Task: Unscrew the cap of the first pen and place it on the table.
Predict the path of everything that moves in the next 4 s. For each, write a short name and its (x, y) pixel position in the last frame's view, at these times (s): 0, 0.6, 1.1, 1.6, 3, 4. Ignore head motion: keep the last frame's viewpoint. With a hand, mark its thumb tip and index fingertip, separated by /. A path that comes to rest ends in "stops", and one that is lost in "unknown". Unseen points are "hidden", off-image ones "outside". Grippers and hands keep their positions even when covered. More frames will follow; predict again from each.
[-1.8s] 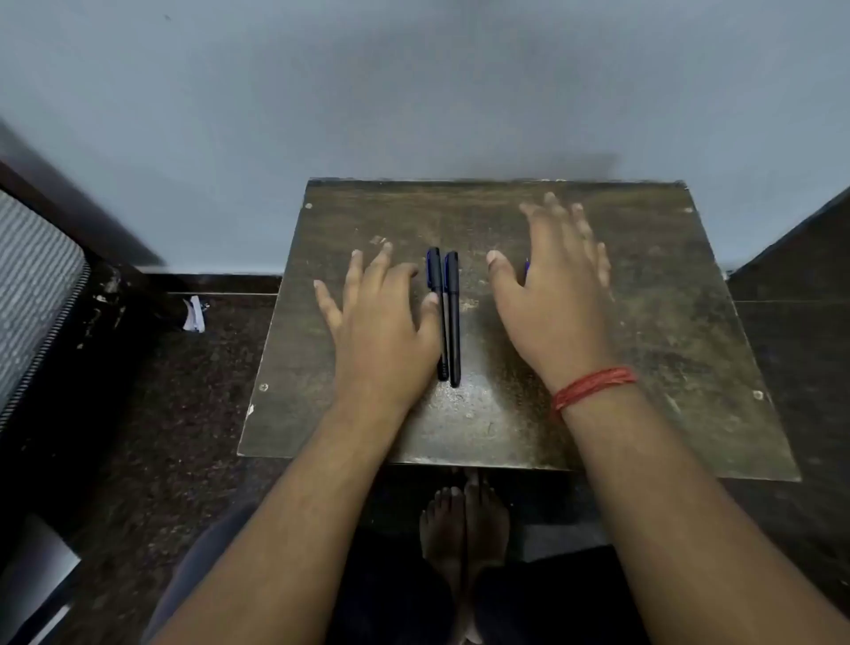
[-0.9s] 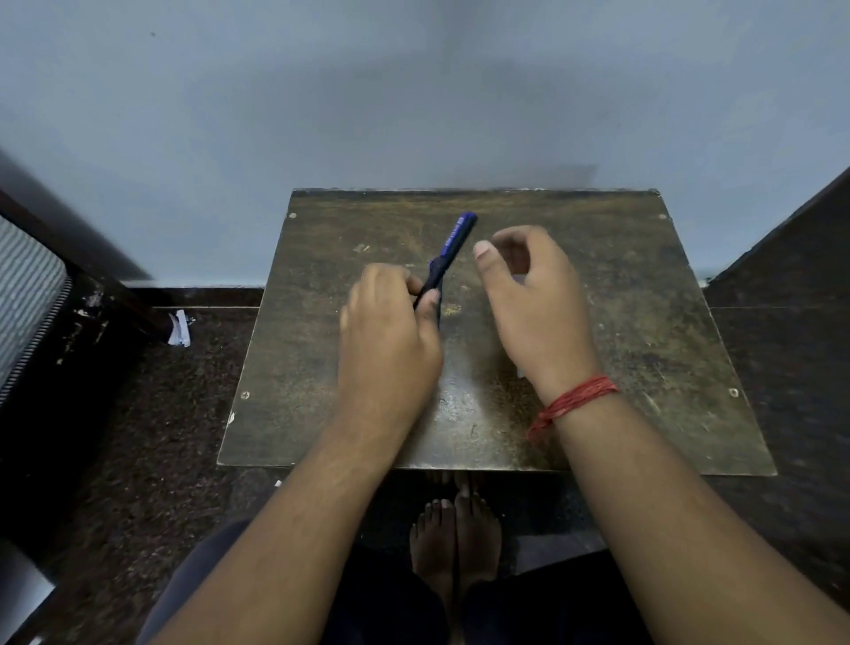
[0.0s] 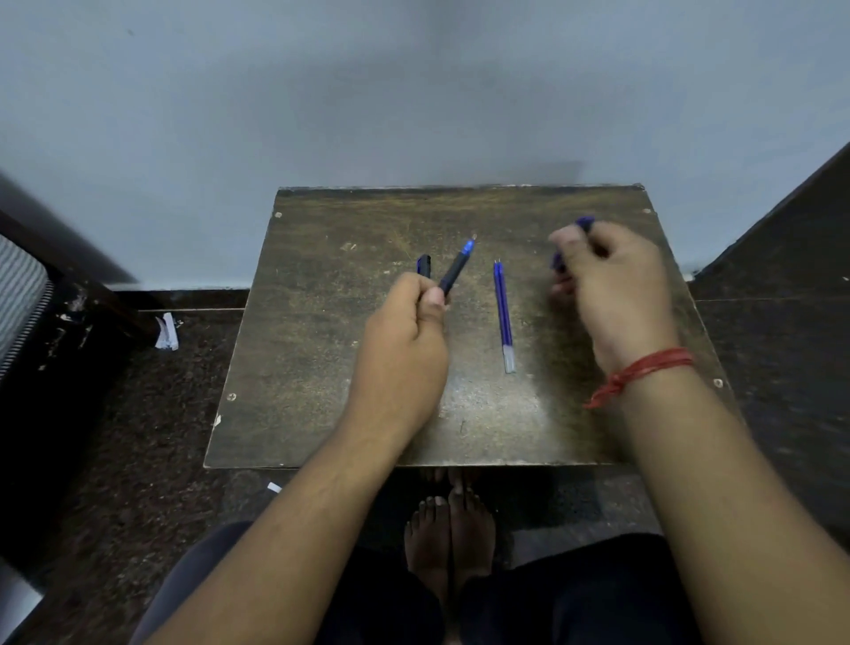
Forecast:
black pen cap with blue clip: (574, 241) (538, 290) stops
black pen grip with blue tip: (458, 263) (447, 256) (475, 266) (477, 261) (470, 258) (469, 257)
right hand: (569, 228)/(557, 250) (539, 240)/(562, 243) (457, 259)/(473, 274) (462, 256)/(462, 257) (466, 254)/(473, 257) (466, 251)/(476, 258)

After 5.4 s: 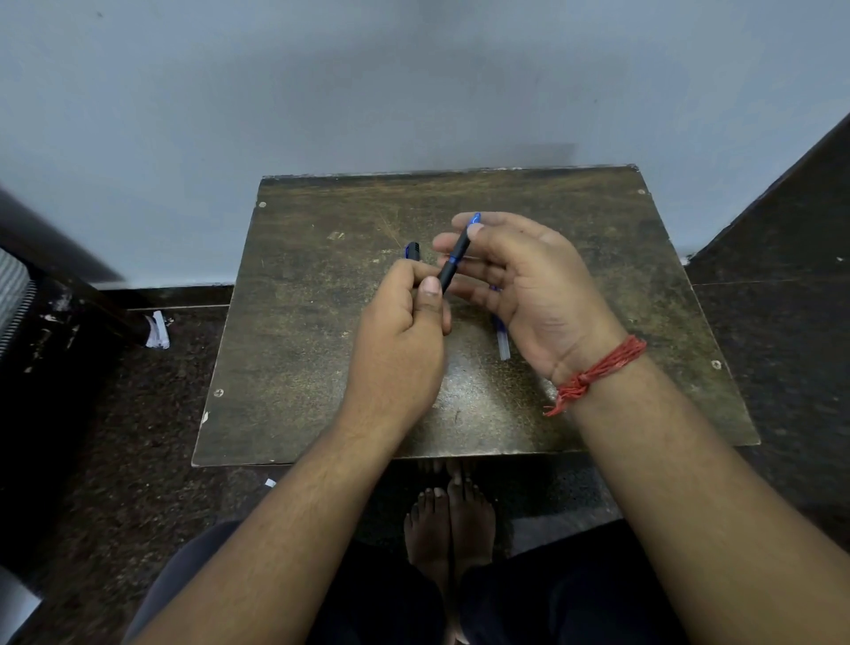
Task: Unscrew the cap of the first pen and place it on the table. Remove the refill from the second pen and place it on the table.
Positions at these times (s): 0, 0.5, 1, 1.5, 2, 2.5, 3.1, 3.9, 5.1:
black pen grip with blue tip: (464, 239) (478, 227) (570, 196) (553, 263) hidden hidden (552, 274) (552, 274) hidden
blue ink refill: hidden hidden (468, 246) (474, 245) (467, 242) (486, 244) (600, 246) (603, 291) (586, 257)
right hand: (469, 235)/(455, 230) (487, 229)/(467, 223) (576, 189)/(574, 192) (554, 254)/(563, 255) (495, 223)/(492, 244) (478, 230)/(485, 242) (597, 213)/(594, 222) (592, 238)/(598, 244) (487, 285)/(511, 290)

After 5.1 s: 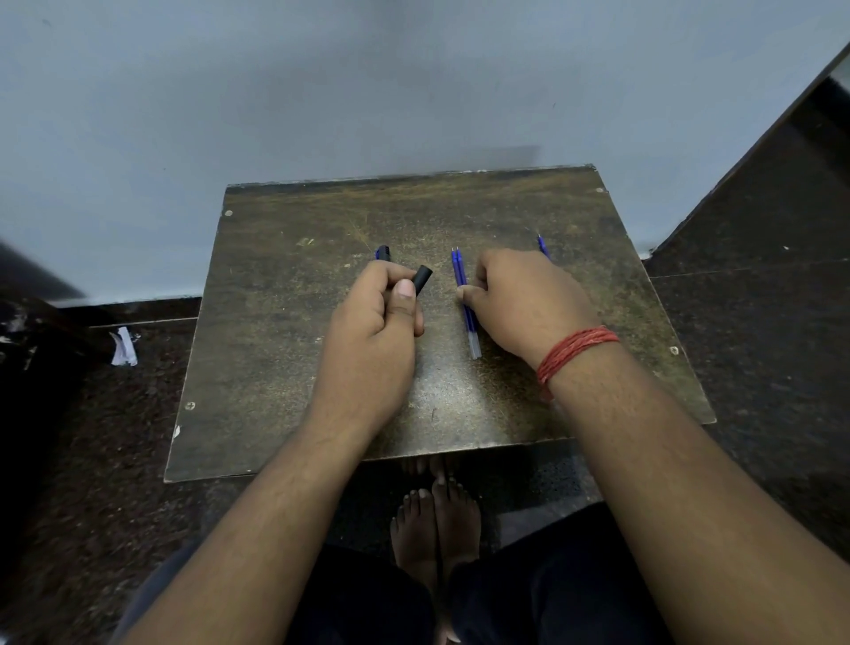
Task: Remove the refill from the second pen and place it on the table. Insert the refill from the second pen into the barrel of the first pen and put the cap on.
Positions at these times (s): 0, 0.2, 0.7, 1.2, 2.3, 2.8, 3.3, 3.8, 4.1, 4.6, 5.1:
blue ink refill: (469, 302) (467, 302) (471, 304) (441, 276) (476, 228) (469, 224) (430, 244) (427, 250) (428, 260) (445, 253) (455, 255)
blue ink refill: (464, 303) (464, 303) (447, 306) (420, 323) stops
left hand: (403, 277)/(427, 295) (406, 279)/(426, 294) (410, 279)/(431, 292) (392, 274)/(415, 276) (396, 279)/(416, 280) (401, 282)/(421, 282) stops
right hand: (458, 284)/(480, 289) (470, 285)/(482, 288) (478, 294)/(486, 296) (445, 264)/(461, 283) (479, 217)/(501, 214) (470, 214)/(498, 206) (424, 246)/(445, 224) (444, 224)/(442, 238) (447, 221)/(443, 240) (547, 208)/(541, 210) (523, 246)/(522, 244)

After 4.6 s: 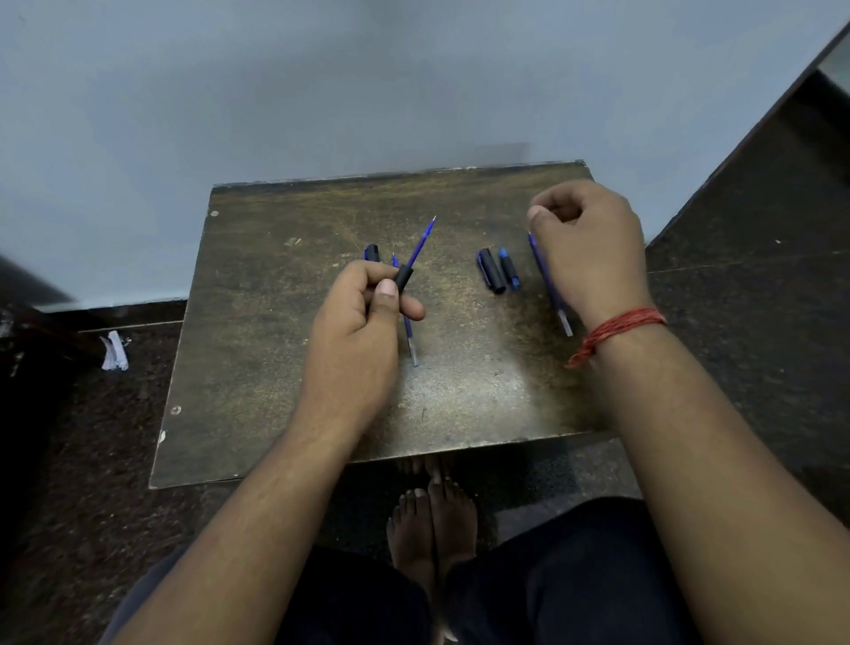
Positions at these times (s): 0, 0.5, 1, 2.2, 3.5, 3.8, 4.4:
black pen grip with blue tip: (509, 269) (505, 257) (472, 214) (425, 247) (428, 246) (424, 251) (422, 253)
right hand: (535, 204)/(529, 206) (512, 243)/(511, 241) (475, 205)/(478, 210) (428, 247)/(422, 248) (426, 246)/(423, 241) (428, 227)/(426, 236) (424, 227)/(429, 238)

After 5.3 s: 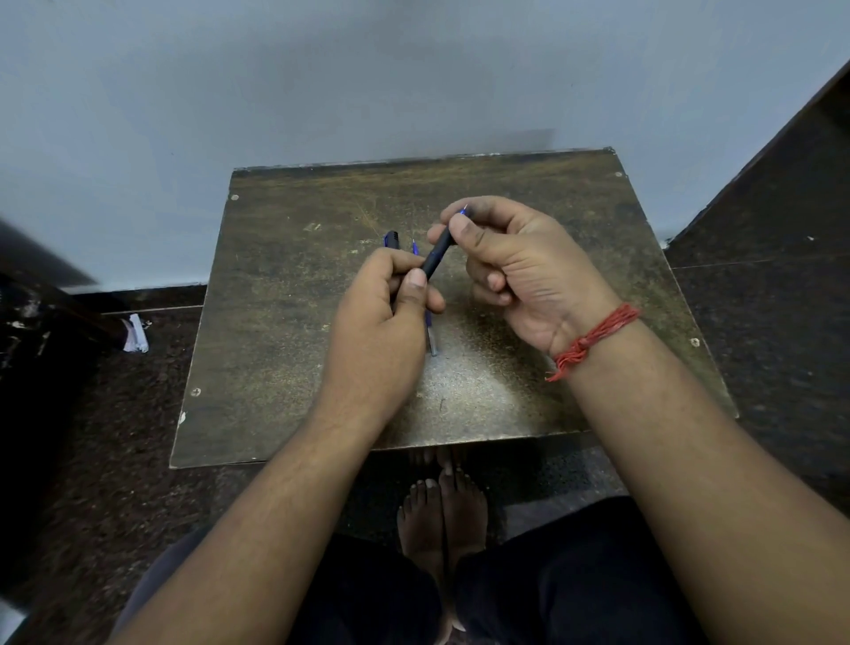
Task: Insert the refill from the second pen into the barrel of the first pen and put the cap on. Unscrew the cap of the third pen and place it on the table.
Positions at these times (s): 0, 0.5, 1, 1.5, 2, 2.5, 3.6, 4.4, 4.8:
black pen barrel: (429, 267) (435, 270) (429, 269) (423, 265) (423, 265) (435, 272) (418, 259) (521, 313) hidden
black pen cap with blue clip: hidden hidden hidden (513, 259) (478, 229) (501, 196) (436, 211) (503, 243) hidden
left hand: (418, 270)/(437, 275) (427, 277)/(442, 277) (420, 281)/(430, 278) (415, 276)/(431, 272) (414, 277)/(427, 274) (424, 283)/(441, 277) (418, 266)/(426, 268) (387, 259)/(398, 262) (388, 275)/(378, 272)
right hand: (452, 227)/(449, 222) (442, 220)/(473, 230) (439, 218)/(479, 232) (518, 232)/(529, 232) (475, 235)/(473, 223) (498, 194)/(516, 178) (416, 234)/(430, 231) (499, 246)/(522, 233) (470, 231)/(488, 219)

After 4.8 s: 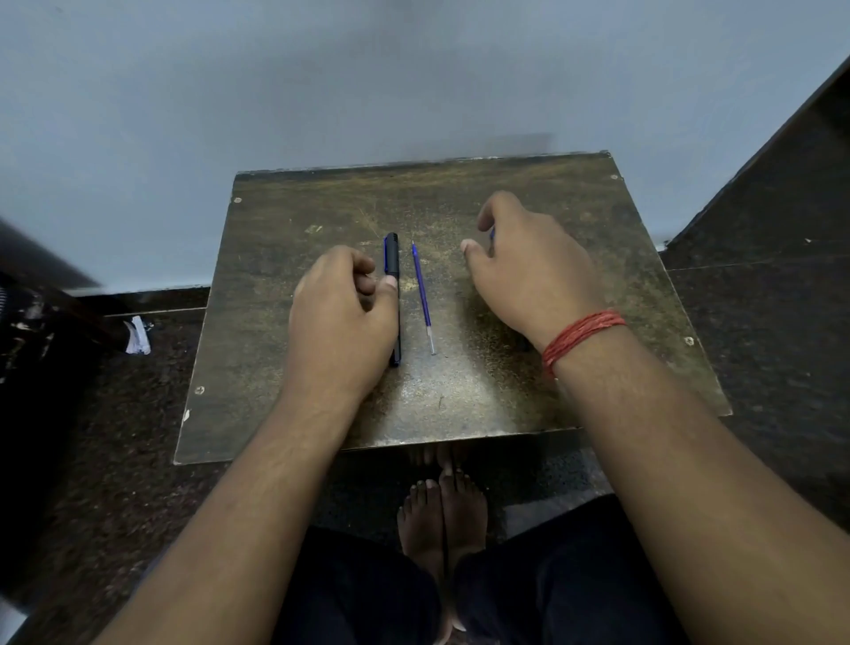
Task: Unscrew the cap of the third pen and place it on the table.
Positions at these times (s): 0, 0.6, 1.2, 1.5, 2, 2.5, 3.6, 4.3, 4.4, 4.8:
black pen with blue tip: (394, 303) (387, 288) (439, 274) (433, 265) (450, 259) (444, 258) (401, 248) (434, 258) (436, 256) (427, 251)
black pen cap with blue clip: (390, 254) (400, 254) (459, 222) (445, 231) (466, 221) (462, 217) (459, 286) stops
left hand: (388, 276)/(379, 273) (390, 286)/(376, 292) (443, 277)/(441, 285) (428, 265)/(453, 293) (440, 259)/(461, 289) (435, 254)/(455, 283) (391, 257)/(420, 280) (417, 262)/(450, 292) (420, 260)/(448, 290) (412, 260)/(440, 288)
right hand: (468, 233)/(486, 221) (443, 239)/(455, 237) (450, 203)/(448, 236) (442, 216)/(435, 240) (463, 203)/(453, 225) (469, 201)/(448, 212) (461, 214)/(474, 217) (435, 222)/(439, 236) (440, 220)/(441, 233) (437, 219)/(429, 219)

